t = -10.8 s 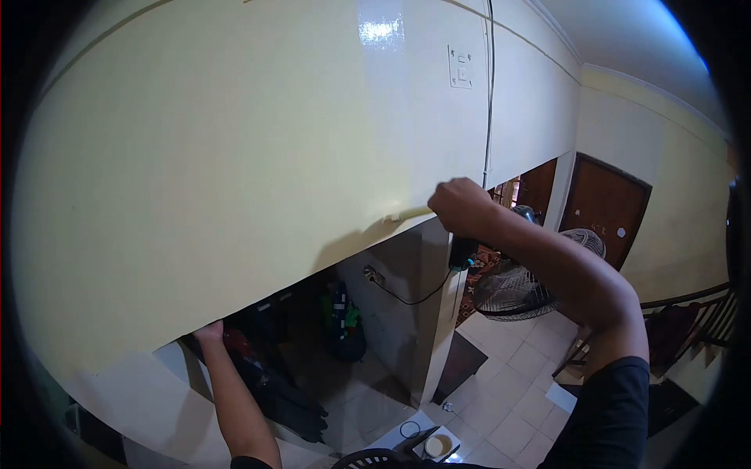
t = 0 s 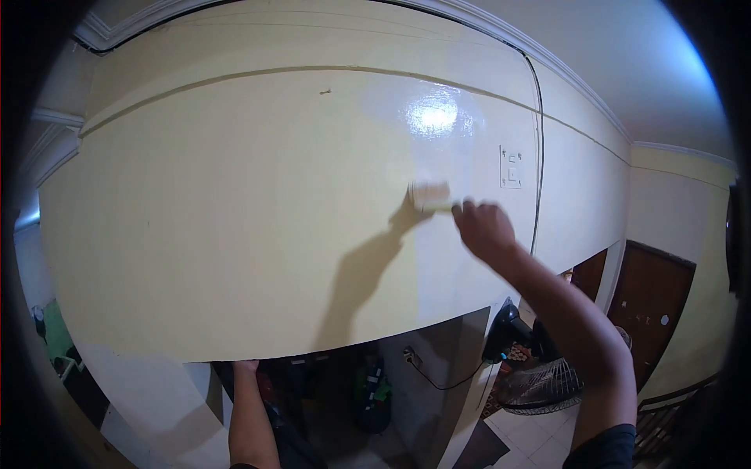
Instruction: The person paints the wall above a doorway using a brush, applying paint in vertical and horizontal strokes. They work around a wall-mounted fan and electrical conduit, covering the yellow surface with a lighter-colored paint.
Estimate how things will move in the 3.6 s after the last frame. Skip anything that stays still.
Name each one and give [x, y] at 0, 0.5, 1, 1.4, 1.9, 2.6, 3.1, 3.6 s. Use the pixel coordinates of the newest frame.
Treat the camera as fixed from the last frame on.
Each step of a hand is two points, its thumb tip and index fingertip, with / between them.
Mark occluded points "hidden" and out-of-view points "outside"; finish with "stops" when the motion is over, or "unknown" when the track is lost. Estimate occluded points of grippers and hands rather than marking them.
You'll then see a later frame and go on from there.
paintbrush with yellow handle: [434, 204] [428, 238] [395, 99] [397, 240] [384, 284] [385, 131] [411, 298] [435, 213]
right hand: [465, 220]/[466, 218] [460, 228]/[458, 227] [429, 113]/[428, 114] [427, 265]/[428, 265] [409, 275]/[413, 275] [414, 145]/[416, 145] [432, 321]/[436, 316] [466, 198]/[462, 196]

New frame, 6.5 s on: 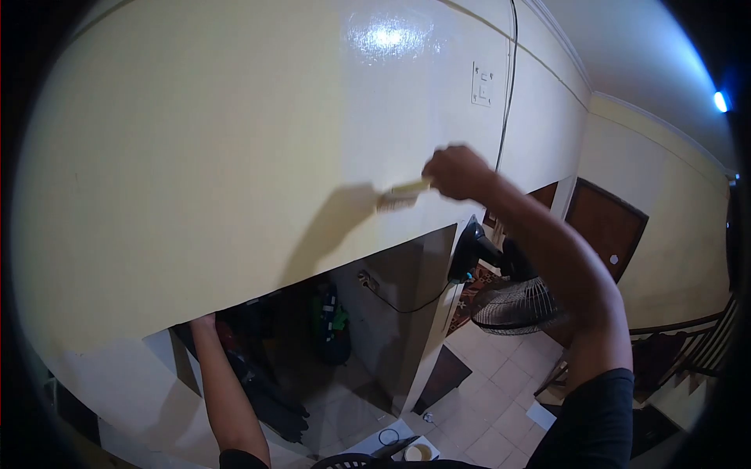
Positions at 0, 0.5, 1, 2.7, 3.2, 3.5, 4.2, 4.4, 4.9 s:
paintbrush with yellow handle: [404, 192] [419, 166] [433, 141] [454, 60] [437, 234] [443, 218] [381, 252] [432, 233] [421, 225]
right hand: [439, 182]/[436, 180] [466, 20]/[463, 19] [461, 162]/[460, 155] [482, 81]/[480, 77] [466, 236]/[467, 234] [456, 238]/[456, 239] [401, 265]/[402, 259] [444, 248]/[446, 244] [421, 252]/[421, 257]

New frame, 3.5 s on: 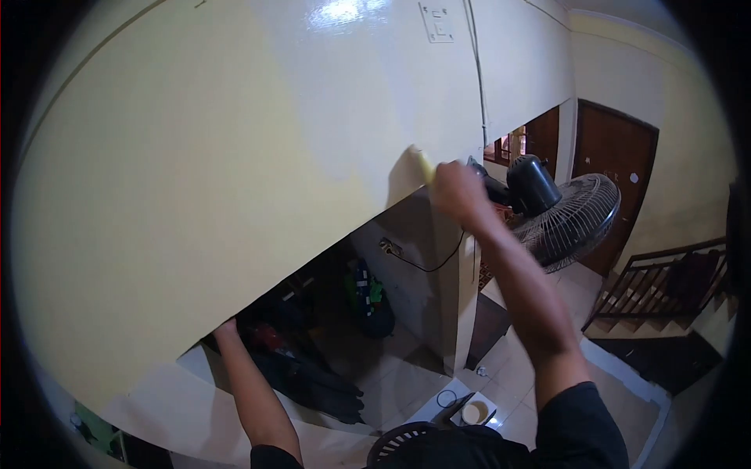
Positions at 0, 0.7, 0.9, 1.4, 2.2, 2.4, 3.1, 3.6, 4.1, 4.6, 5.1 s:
paintbrush with yellow handle: [425, 166] [368, 218] [419, 186] [403, 180] [391, 201] [442, 174] [342, 238] [336, 107] [305, 58] [353, 227] [312, 45]
right hand: [443, 185]/[445, 186] [393, 227]/[393, 220] [435, 197]/[438, 193] [410, 208]/[412, 213] [413, 210]/[417, 203] [457, 185]/[463, 183] [370, 257]/[374, 253] [376, 89]/[372, 85] [343, 69]/[344, 62] [398, 240]/[391, 228] [352, 21]/[345, 16]

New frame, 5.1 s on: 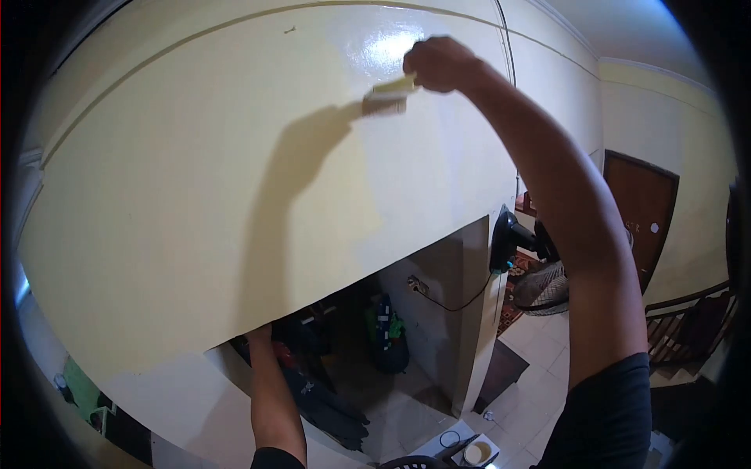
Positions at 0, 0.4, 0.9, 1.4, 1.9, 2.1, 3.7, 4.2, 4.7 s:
paintbrush with yellow handle: [390, 94] outside [373, 89] [421, 217] [410, 14] [413, 27] [415, 13] [364, 15] [303, 5]
right hand: [424, 79]/[419, 73] [408, 2]/[410, 4] [415, 99]/[415, 101] [449, 197]/[451, 197] [446, 15]/[439, 16] [447, 36]/[445, 36] [433, 6]/[445, 9] outside outside

